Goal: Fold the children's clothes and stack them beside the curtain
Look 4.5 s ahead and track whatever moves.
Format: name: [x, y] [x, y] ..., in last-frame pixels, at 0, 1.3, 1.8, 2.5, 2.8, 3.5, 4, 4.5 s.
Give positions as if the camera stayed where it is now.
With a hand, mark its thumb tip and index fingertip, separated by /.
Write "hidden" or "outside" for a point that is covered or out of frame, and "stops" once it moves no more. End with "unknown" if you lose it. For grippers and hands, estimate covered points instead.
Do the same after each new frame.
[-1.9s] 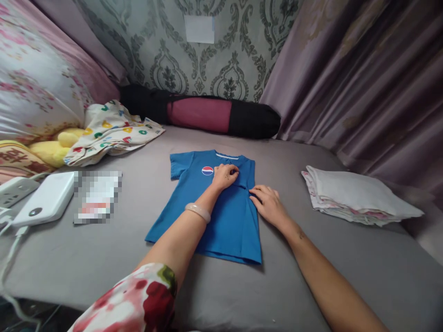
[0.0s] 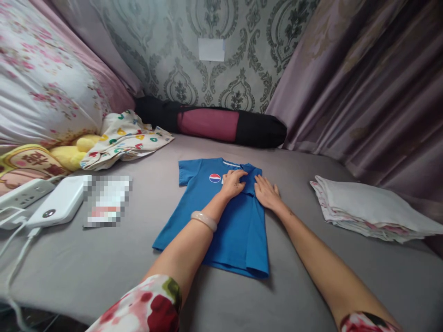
left hand: [243, 183]/[248, 175] [247, 185]/[254, 182] [249, 182]/[251, 183] [234, 181]/[235, 176] [240, 233]/[257, 233] [249, 251]/[256, 259] [261, 272]/[262, 269] [266, 272]/[264, 270]
right hand: [256, 183]/[255, 177] [260, 177]/[257, 171] [265, 174]/[258, 169] [244, 175]/[249, 170] [249, 177]/[250, 173] [246, 183]/[249, 177] [247, 182]/[248, 177] [251, 179]/[248, 176]

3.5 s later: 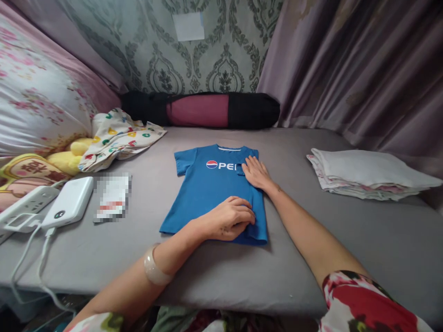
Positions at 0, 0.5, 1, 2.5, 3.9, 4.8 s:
left hand: [249, 223]/[257, 229] [262, 240]/[263, 238] [267, 240]/[265, 239] [261, 223]/[254, 225] [204, 201]/[204, 191] [187, 190]/[188, 189]
right hand: [243, 165]/[246, 159] [244, 164]/[245, 159] [248, 160]/[245, 158] [246, 160]/[247, 153] [238, 207]/[239, 191] [238, 159]/[244, 157]

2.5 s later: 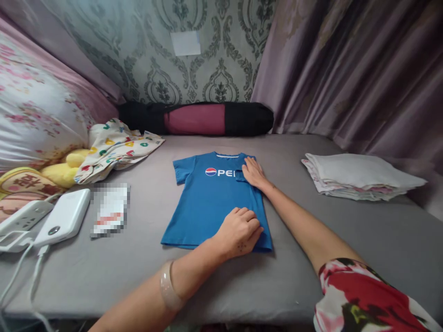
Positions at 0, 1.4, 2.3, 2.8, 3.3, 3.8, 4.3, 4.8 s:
blue Pepsi T-shirt: [219, 196] [218, 199] [221, 200] [217, 201] [214, 198] [220, 201] [227, 199] [229, 200]
left hand: [262, 230]/[255, 232] [204, 210]/[203, 200] [187, 199]/[187, 198] [176, 199]/[177, 205] [181, 202]/[179, 209] [187, 206]/[186, 207] [196, 208]/[197, 206] [194, 203]/[197, 203]
right hand: [243, 167]/[244, 160] [239, 215]/[238, 198] [236, 166]/[241, 164] [179, 163]/[181, 164] unknown

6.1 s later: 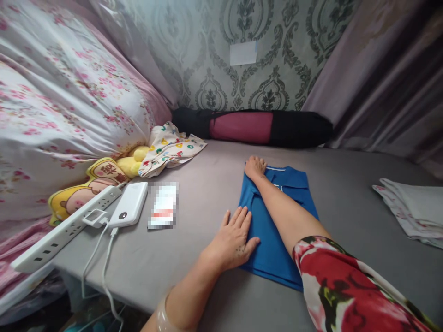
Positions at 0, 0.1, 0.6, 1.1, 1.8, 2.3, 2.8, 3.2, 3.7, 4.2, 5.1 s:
left hand: [262, 240]/[254, 215] [263, 238]/[254, 214] [262, 239]/[254, 215] [260, 232]/[254, 214] [254, 230]/[251, 214] [255, 231]/[252, 214] [258, 233]/[255, 216] [260, 238]/[256, 219] [241, 214]/[245, 204] [226, 203]/[231, 196] [222, 201]/[228, 196]
right hand: [249, 161]/[248, 163] [248, 161]/[249, 163] [245, 178]/[251, 170] [256, 172]/[255, 168] [273, 173]/[271, 171] [254, 177]/[250, 175] [249, 172]/[247, 173] [239, 172]/[247, 165] [247, 167]/[249, 163] [244, 181]/[251, 172] [227, 223]/[234, 204]

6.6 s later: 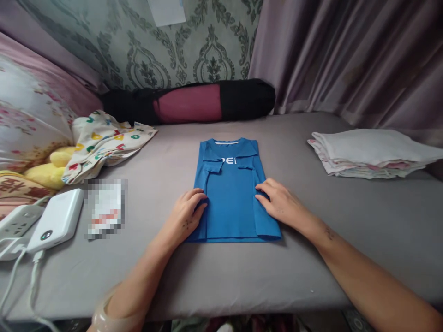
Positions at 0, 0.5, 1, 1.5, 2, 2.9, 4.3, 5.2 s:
blue Pepsi T-shirt: [230, 187] [231, 188] [230, 188] [230, 186] [230, 188] [231, 179] [229, 177] [229, 176]
left hand: [205, 204]/[209, 200] [223, 229]/[216, 223] [218, 237]/[221, 235] [207, 232]/[223, 220] [187, 231]/[202, 218] [202, 199]/[202, 198] [231, 225]/[231, 198] [220, 213]/[221, 193]
right hand: [260, 193]/[255, 190] [250, 219]/[258, 220] [258, 241]/[256, 238] [269, 232]/[252, 230] [276, 226]/[260, 216] [271, 201]/[263, 199] [237, 227]/[227, 202] [240, 225]/[233, 198]

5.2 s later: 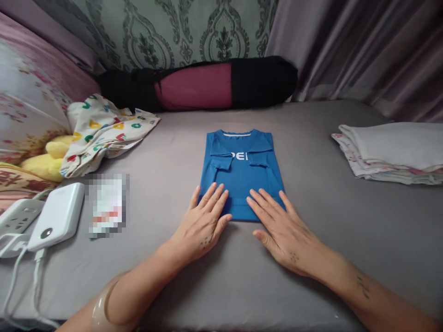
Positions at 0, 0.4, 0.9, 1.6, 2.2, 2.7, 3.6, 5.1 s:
blue Pepsi T-shirt: [241, 176] [241, 176] [242, 176] [242, 176] [242, 173] [243, 175] [245, 196] [243, 167]
left hand: [230, 219]/[231, 194] [227, 215]/[226, 193] [218, 204]/[215, 184] [233, 223]/[233, 206] [231, 213]/[232, 209] [200, 206]/[215, 196] [203, 202]/[206, 199] [208, 152]/[207, 152]
right hand: [253, 234]/[245, 202] [254, 233]/[249, 201] [270, 208]/[276, 179] [263, 221]/[252, 203] [273, 215]/[255, 202] [290, 207]/[266, 197] [292, 202]/[280, 199] [274, 150]/[274, 148]

